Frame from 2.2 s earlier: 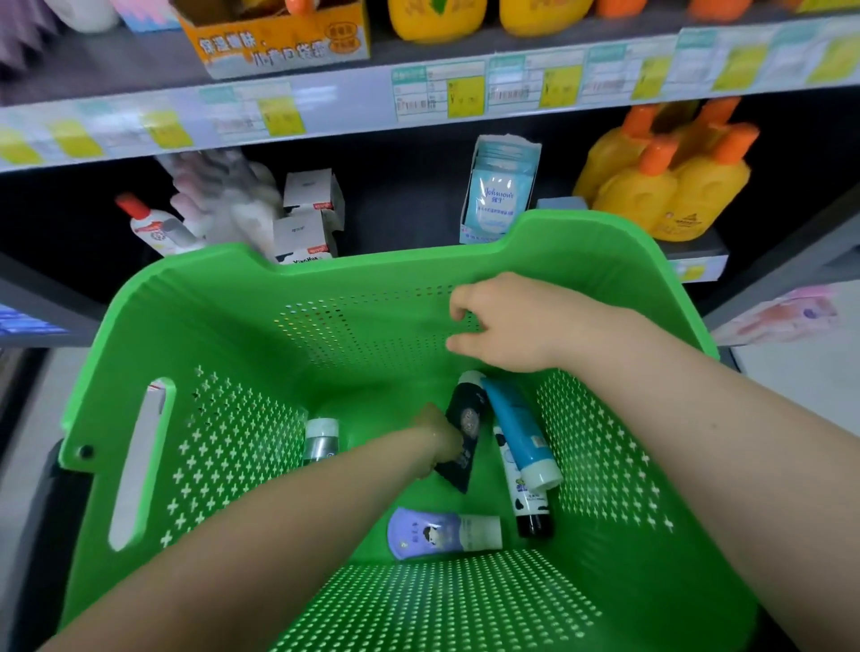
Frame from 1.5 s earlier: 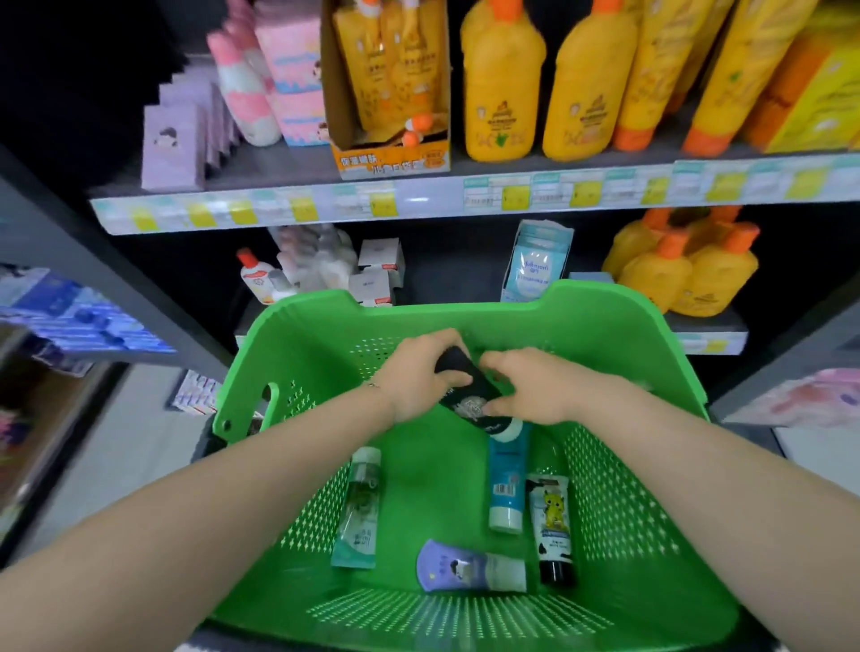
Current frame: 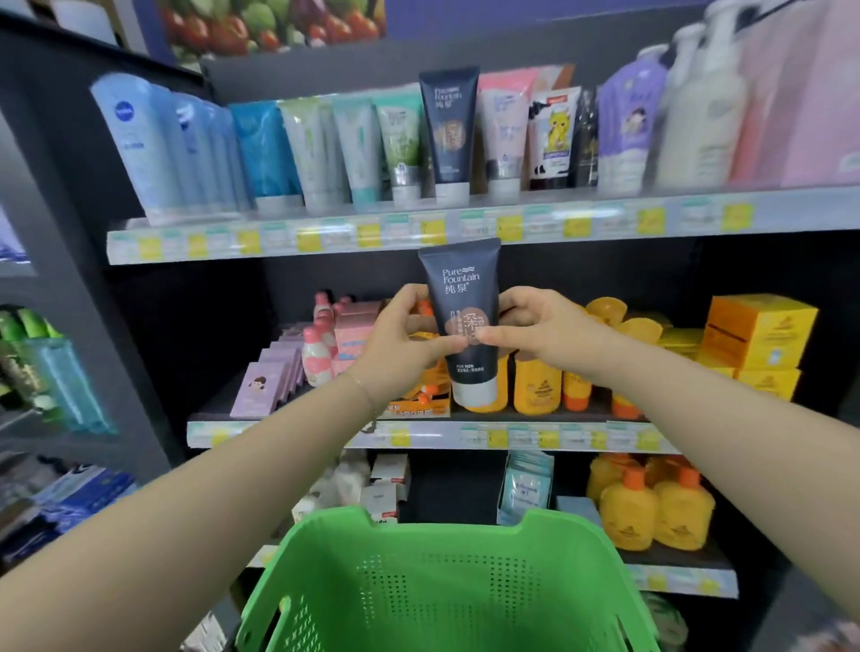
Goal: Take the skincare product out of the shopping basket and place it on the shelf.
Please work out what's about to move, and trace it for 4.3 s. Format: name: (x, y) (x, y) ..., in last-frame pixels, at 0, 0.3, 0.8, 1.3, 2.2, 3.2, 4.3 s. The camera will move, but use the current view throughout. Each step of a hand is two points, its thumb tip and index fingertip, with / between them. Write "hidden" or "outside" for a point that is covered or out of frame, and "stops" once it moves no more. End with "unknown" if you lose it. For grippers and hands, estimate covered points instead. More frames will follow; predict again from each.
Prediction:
dark navy tube with white cap: (468, 320) (472, 269) (465, 173) (446, 100) (448, 130) stops
left hand: (464, 341)/(447, 305) (471, 285)/(449, 244) (461, 188)/(436, 159) (439, 116)/(419, 88) (451, 140)/(433, 116) (415, 172)/(411, 148) (439, 499)/(438, 471)
right hand: (476, 331)/(478, 315) (483, 290)/(487, 259) (475, 193)/(491, 172) (454, 116)/(479, 107) (449, 150)/(473, 135) (452, 165)/(453, 152) (456, 497)/(453, 475)

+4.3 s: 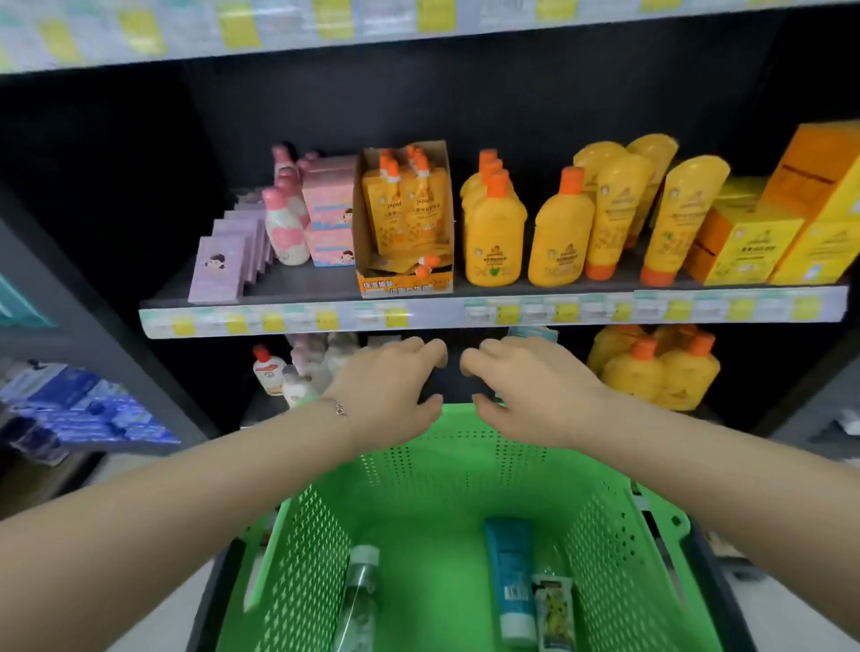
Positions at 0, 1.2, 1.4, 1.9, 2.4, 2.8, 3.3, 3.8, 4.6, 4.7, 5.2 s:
bright blue tube with white cap: (512, 578) (511, 560) (511, 571) (484, 546) (454, 503) (438, 456) (413, 337) (396, 207) (228, 76) (180, 52) outside
left hand: (446, 387)/(444, 357) (528, 583)/(509, 579) (533, 602)/(508, 598) (467, 584)/(472, 535) (438, 534)/(454, 485) (455, 473)/(454, 430) (431, 348)/(425, 307) (419, 228)/(401, 176) (274, 128)/(228, 68) (235, 108)/(191, 54) outside
right hand: (468, 385)/(463, 361) (492, 481)/(499, 462) (491, 478)/(500, 459) (527, 492)/(478, 477) (483, 482)/(468, 464) (433, 420)/(464, 398) (393, 281)/(406, 261) (397, 199)/(383, 163) (260, 90)/(274, 59) (220, 69)/(234, 39) outside

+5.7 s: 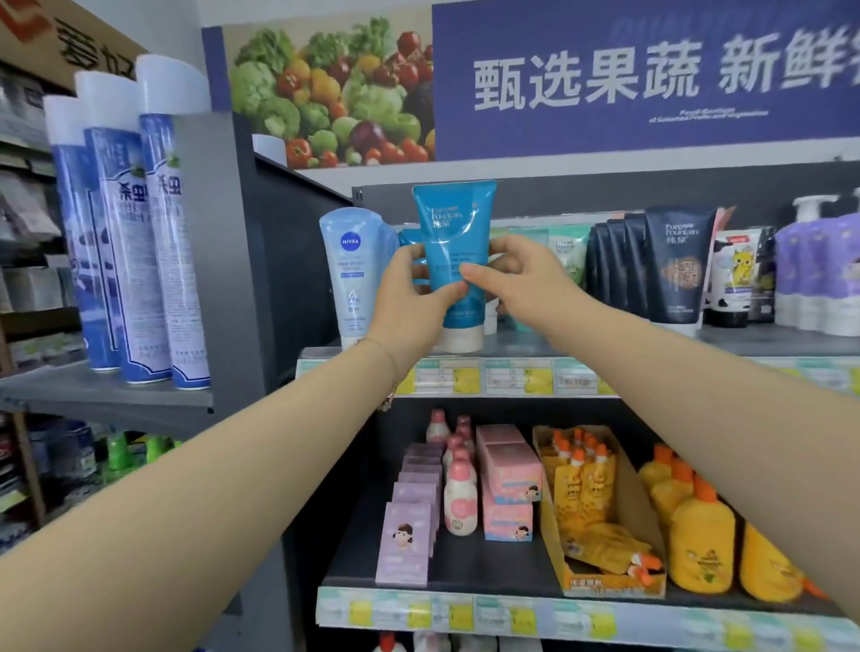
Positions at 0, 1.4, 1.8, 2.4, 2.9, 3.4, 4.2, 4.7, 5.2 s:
bright blue tube with white cap: (457, 262) (430, 269) (425, 276) stops
left hand: (462, 278)/(440, 246) (435, 299)/(415, 277) (449, 299)/(447, 277) (510, 370)/(516, 348) (671, 519)/(663, 489) outside outside outside outside
right hand: (461, 261)/(470, 251) (444, 304)/(451, 280) (460, 287)/(458, 281) (563, 348)/(560, 336) (723, 500)/(702, 474) outside outside outside outside

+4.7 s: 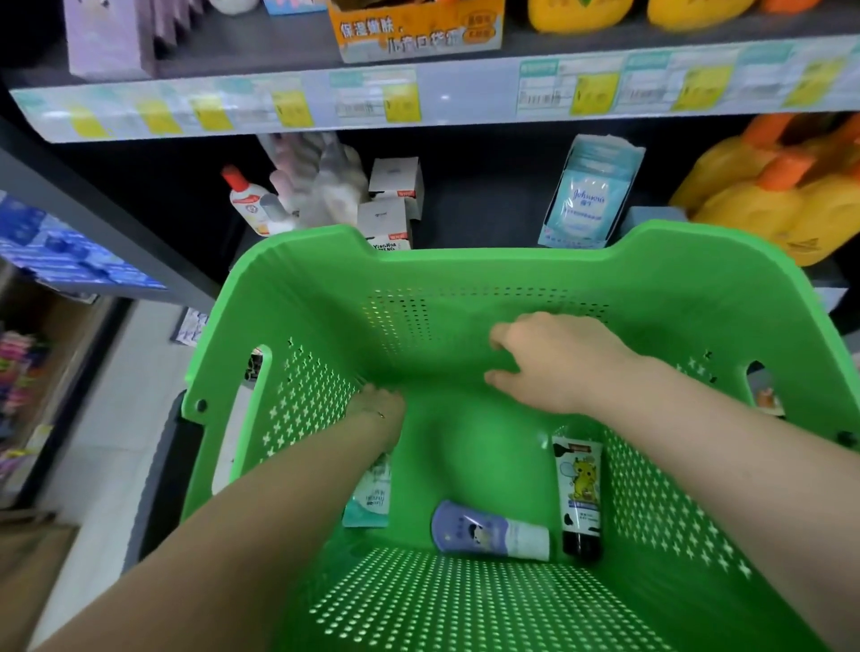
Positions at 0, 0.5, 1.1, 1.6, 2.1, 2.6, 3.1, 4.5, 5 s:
green and white tube: (371, 489) (404, 480) (436, 500) (348, 614) hidden hidden hidden hidden hidden
left hand: (384, 437)/(385, 403) (426, 455)/(434, 401) (430, 409)/(433, 361) (388, 380)/(379, 320) (402, 367)/(416, 281) (383, 205)/(402, 11) unknown
right hand: (480, 368)/(497, 346) (478, 368)/(493, 342) (476, 420)/(472, 367) (491, 367)/(509, 345) (434, 236)/(428, 162) (348, 87)/outside unknown

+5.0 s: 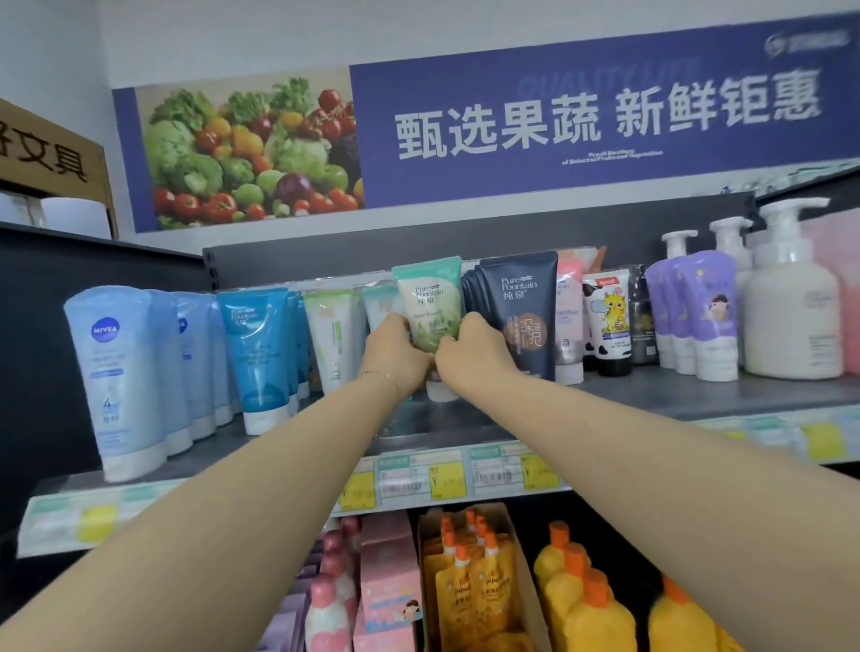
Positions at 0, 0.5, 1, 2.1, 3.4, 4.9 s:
green and white tube: (434, 320) (443, 320) (440, 321) (445, 337) stops
left hand: (432, 357)/(418, 333) (420, 339)/(422, 337) (413, 360)/(417, 356) outside/(542, 617) outside outside
right hand: (452, 341)/(459, 333) (437, 335)/(457, 335) (438, 332)/(458, 327) outside/(570, 628) outside outside

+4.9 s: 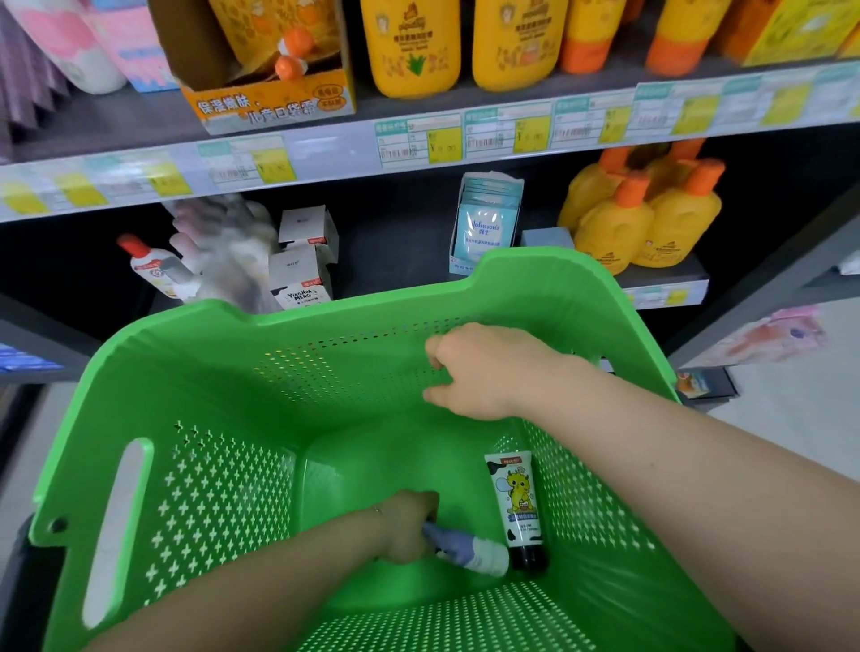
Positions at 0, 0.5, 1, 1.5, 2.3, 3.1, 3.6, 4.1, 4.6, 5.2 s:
purple tube with cartoon girl: (461, 547) (421, 423) (379, 345) (277, 81) hidden hidden hidden hidden hidden hidden
left hand: (431, 536)/(426, 515) (423, 423)/(414, 407) (396, 322)/(373, 312) (330, 181)/(301, 91) unknown
right hand: (425, 386)/(437, 364) (435, 383)/(436, 363) (380, 352)/(394, 318) (257, 106)/(280, 24) unknown

